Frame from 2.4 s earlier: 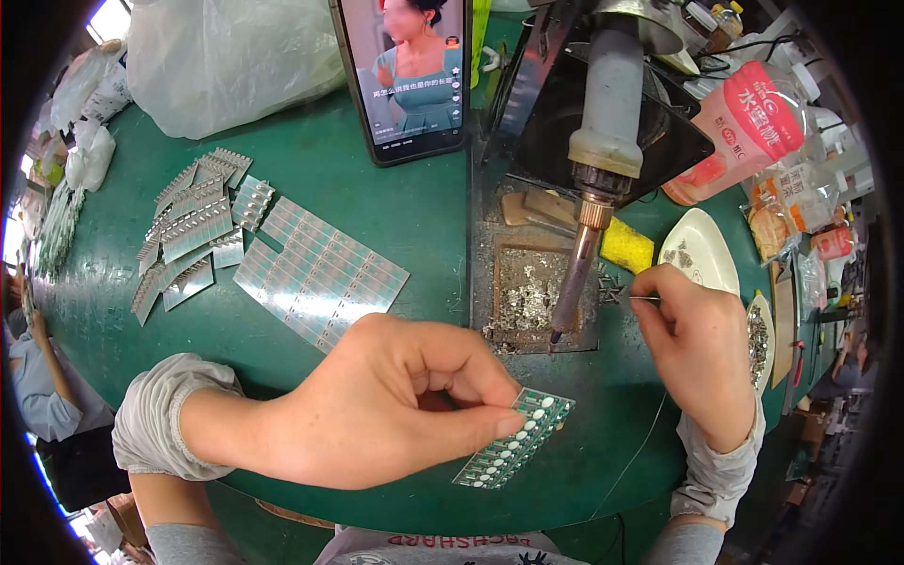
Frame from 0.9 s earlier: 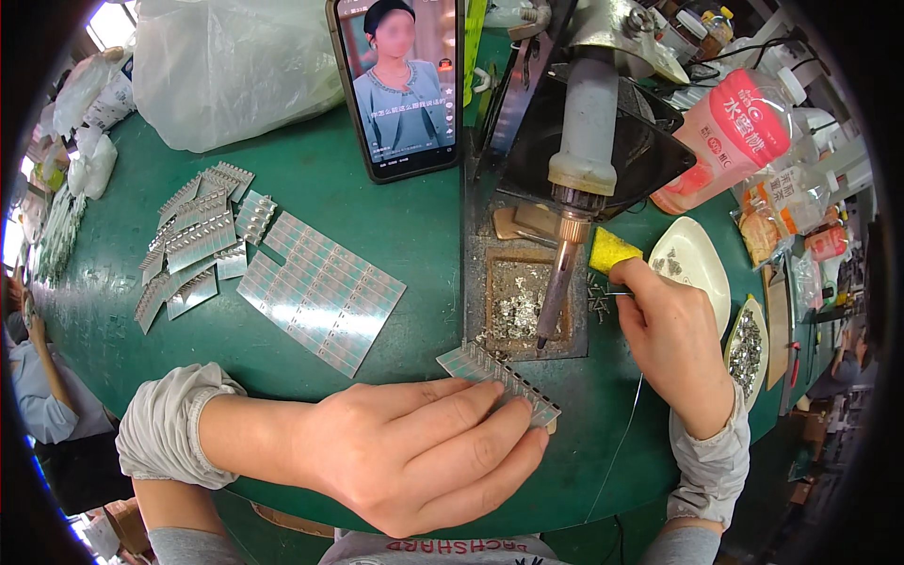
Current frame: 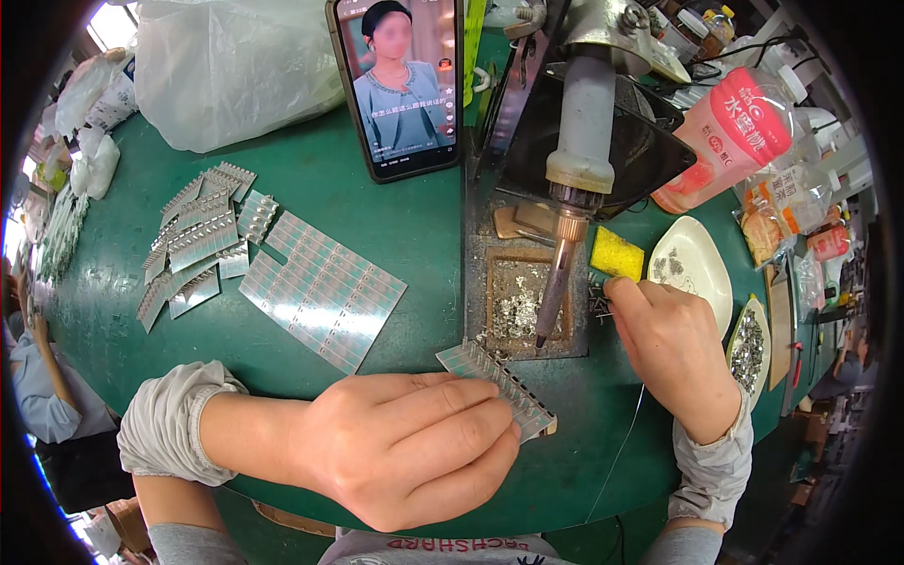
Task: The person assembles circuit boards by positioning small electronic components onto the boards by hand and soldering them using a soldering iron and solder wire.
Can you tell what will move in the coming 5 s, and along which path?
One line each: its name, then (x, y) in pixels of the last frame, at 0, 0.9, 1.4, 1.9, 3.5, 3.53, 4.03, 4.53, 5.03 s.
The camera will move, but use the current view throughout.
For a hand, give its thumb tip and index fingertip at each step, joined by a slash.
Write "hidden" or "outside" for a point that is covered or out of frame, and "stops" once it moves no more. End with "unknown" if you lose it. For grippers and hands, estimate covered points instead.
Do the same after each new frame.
green circuit board strip: (497, 386) (486, 373) (531, 409) (514, 411) (517, 416) (517, 417) (519, 413) (513, 432) (513, 428)
thin solder wire: (603, 314) (567, 398) (588, 367) (572, 359) (567, 373) (566, 371) (571, 360) stops
left hand: (486, 433)/(495, 429) (486, 454)/(491, 440) (486, 420)/(494, 411) (499, 363)/(499, 355) (494, 367)/(495, 362) (495, 366)/(495, 361) (495, 363)/(497, 354) (494, 395)/(500, 385) (491, 486)/(500, 483)
right hand: (632, 316)/(633, 309) (551, 425)/(556, 405) (588, 384)/(603, 364) (576, 371)/(591, 356) (569, 380)/(585, 365) (569, 379)/(585, 365) (574, 371)/(589, 356) stops

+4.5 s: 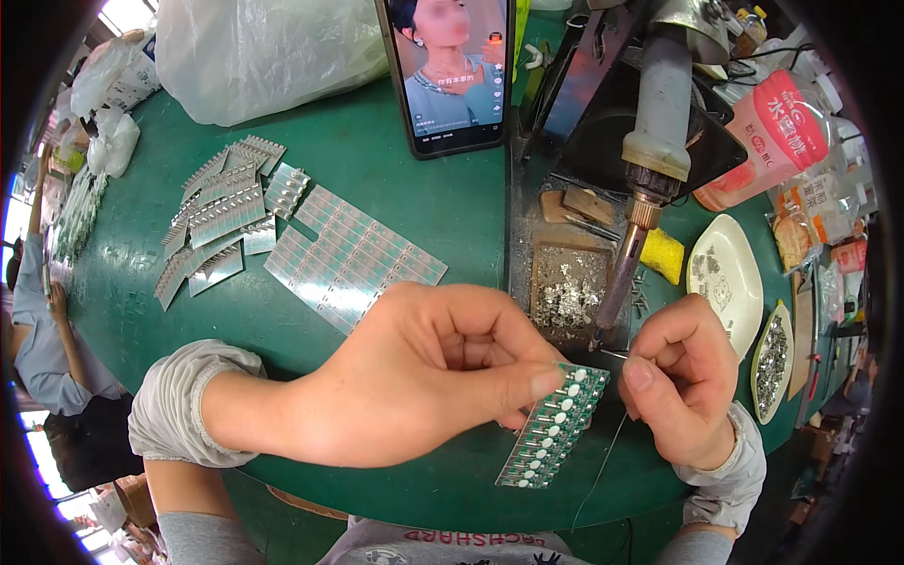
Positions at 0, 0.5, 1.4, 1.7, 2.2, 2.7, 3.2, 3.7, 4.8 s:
green circuit board strip: (554, 427) (552, 422) (565, 392) (567, 396) (572, 397) (564, 413) (343, 310) (224, 268) (224, 268)
thin solder wire: (616, 355) (614, 354) (612, 361) (616, 357) (621, 356) (621, 348) hidden hidden (736, 391)
left hand: (539, 388)/(545, 377) (531, 484)/(541, 481) (550, 330)/(544, 335) (554, 330)/(547, 335) (557, 332)/(555, 333) (558, 356)/(551, 358) (295, 284)/(295, 279) (344, 318)/(328, 300) (524, 473)/(542, 466)
right hand: (622, 364)/(638, 353) (621, 362)/(636, 352) (617, 365)/(636, 352) (621, 364)/(638, 350) (626, 364)/(642, 346) (633, 352)/(644, 344) (739, 371)/(738, 367) unknown

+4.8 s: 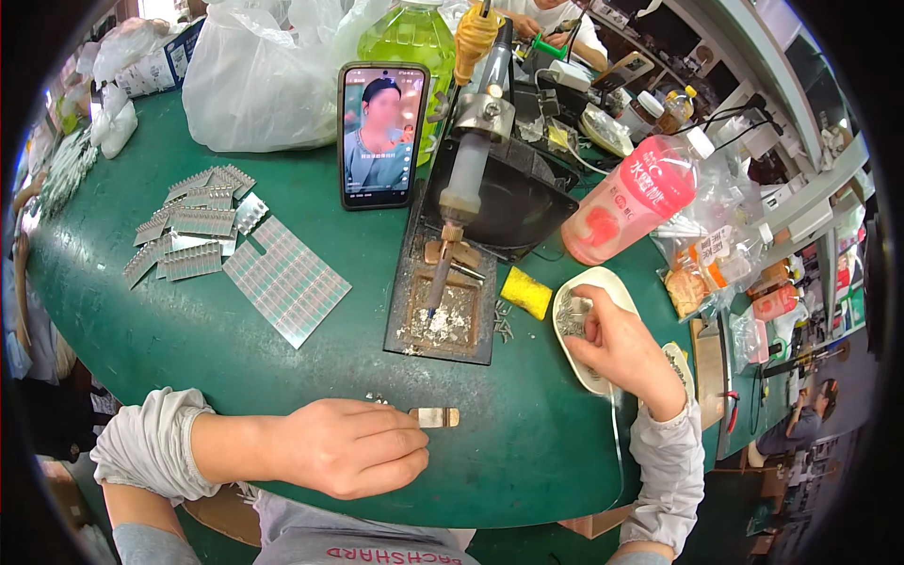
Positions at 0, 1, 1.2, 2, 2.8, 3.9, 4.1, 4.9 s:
thin solder wire: (613, 417) (601, 411) (603, 413) (573, 476) (655, 478) hidden hidden (437, 402)
small taped wooden jig: (435, 417) (435, 417) (435, 417) (435, 417) (435, 417) (444, 419) (438, 425) (429, 449)
pinch of small metal springs: (576, 314) (570, 310) (569, 319) (524, 317) (507, 329) stops
pinch of small shiny metal contacts: hidden hidden hidden hidden (655, 399) (662, 374) (617, 374) (403, 399)
left hand: (400, 460)/(413, 452) (398, 534)/(414, 525) (402, 547)/(417, 539) (392, 539)/(392, 529) (396, 526)/(408, 518) (411, 431)/(417, 409) (405, 440)/(408, 423) (406, 506)/(403, 496)
right hand: (571, 345)/(580, 297) (568, 323)/(578, 308) (572, 327)/(582, 312) (530, 325)/(538, 309) (648, 416)/(676, 382) (660, 380)/(668, 375) (609, 378)/(620, 372) (450, 400)/(451, 389)

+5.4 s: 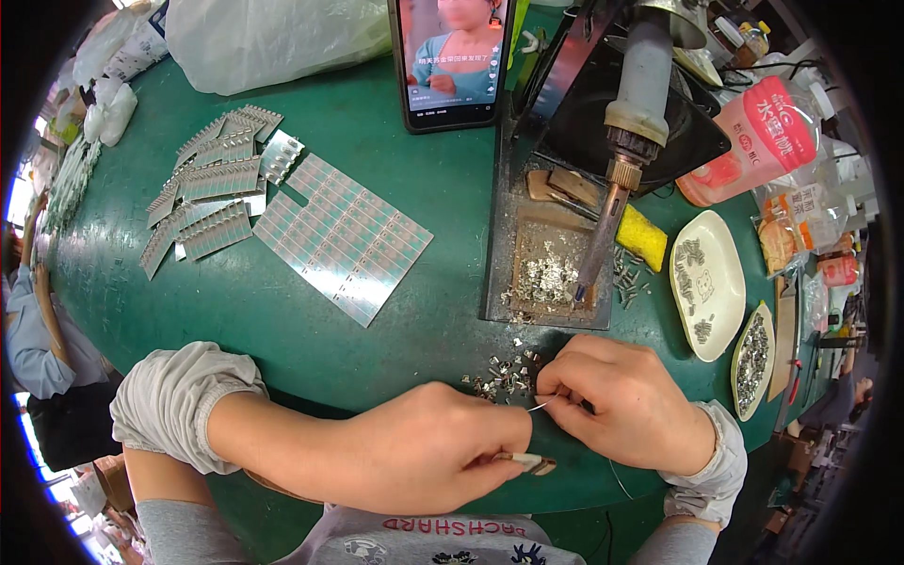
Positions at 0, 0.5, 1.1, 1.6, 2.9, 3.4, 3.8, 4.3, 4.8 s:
thin solder wire: (538, 407) (530, 406) (592, 429) (569, 401) (598, 403) (586, 460) (601, 418) (589, 440) (587, 442)
small taped wooden jig: (530, 462) (525, 465) (538, 385) (519, 328) (530, 383) (540, 374) (542, 379) (539, 392) (521, 384)
left hand: (511, 469)/(507, 458) (503, 472)/(500, 463) (520, 396)/(518, 389) (504, 338)/(491, 340) (521, 382)/(511, 387) (521, 373)/(515, 377) (522, 383)/(515, 381) (528, 396)/(521, 395) (521, 406)/(522, 393)
right hand: (550, 407)/(558, 390) (541, 400)/(549, 383) (560, 398)/(574, 382) (568, 378)/(570, 361) (559, 382)/(560, 368) (571, 401)/(563, 382) (559, 403)/(572, 352) (543, 403)/(558, 369) (543, 401)/(557, 367)

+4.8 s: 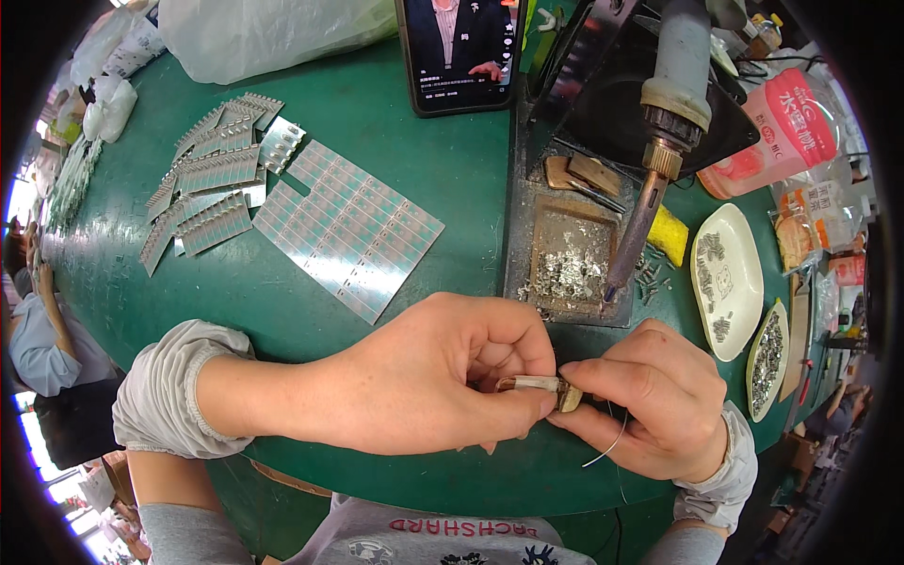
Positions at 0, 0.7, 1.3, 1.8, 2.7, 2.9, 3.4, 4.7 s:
thin solder wire: (607, 449) (609, 447) (587, 422) (614, 473) (601, 464) (598, 463) (593, 473) (611, 477)
small taped wooden jig: (541, 388) (538, 388) (529, 379) (509, 374) (497, 373) (494, 372) (483, 391) (499, 385)
large notched circuit board panel: (349, 230) (349, 230) (347, 204) (336, 207) (274, 149) (321, 211) (353, 217) (368, 209)
left hand: (540, 411)/(542, 397) (533, 422)/(540, 399) (421, 311)/(383, 251) (378, 283)/(398, 241) (224, 171)/(203, 107) (291, 256)/(301, 226) (365, 288)/(370, 245) (381, 292)/(377, 252)
right hand: (562, 404)/(580, 370) (559, 414)/(580, 374) (553, 407)/(568, 374) (531, 394)/(546, 369) unknown

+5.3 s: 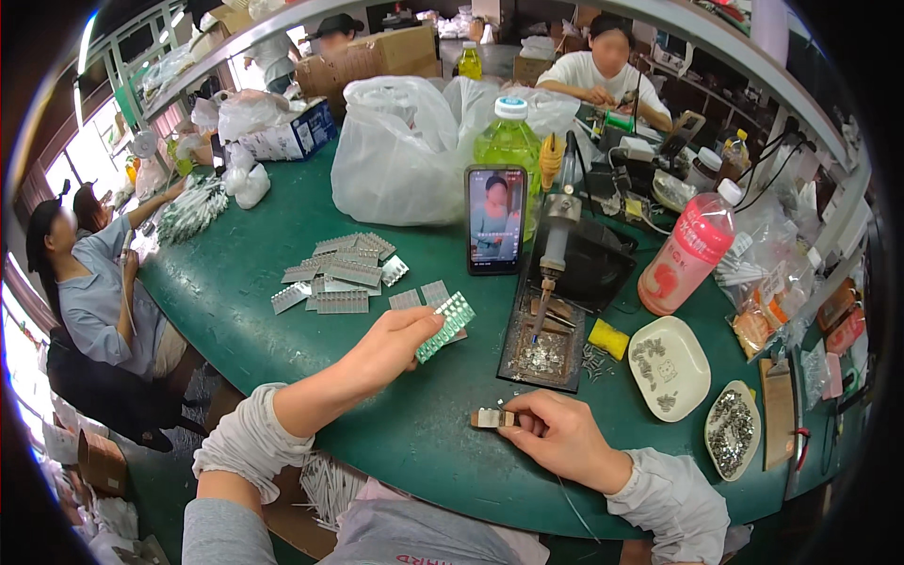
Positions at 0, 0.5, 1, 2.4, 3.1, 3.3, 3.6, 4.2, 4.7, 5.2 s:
thin solder wire: (572, 506) (570, 465) (562, 408) (545, 416) (560, 476) (556, 474) stops
small taped wooden jig: (492, 418) (515, 399) (541, 387) (534, 395) (515, 391) (512, 387) stops
green circuit board strip: (444, 326) (506, 330) (526, 342) (526, 359) (498, 359) (498, 354) stops
left hand: (441, 321)/(447, 340) (509, 337)/(510, 339) (519, 360)/(509, 360) (515, 381)/(505, 374) (492, 372)/(493, 364) (492, 368)/(496, 360) stops
right hand: (508, 433)/(513, 412) (530, 413)/(540, 394) (539, 400)/(547, 376) (531, 402)/(542, 382) (512, 402)/(525, 389) (508, 399)/(520, 384) stops

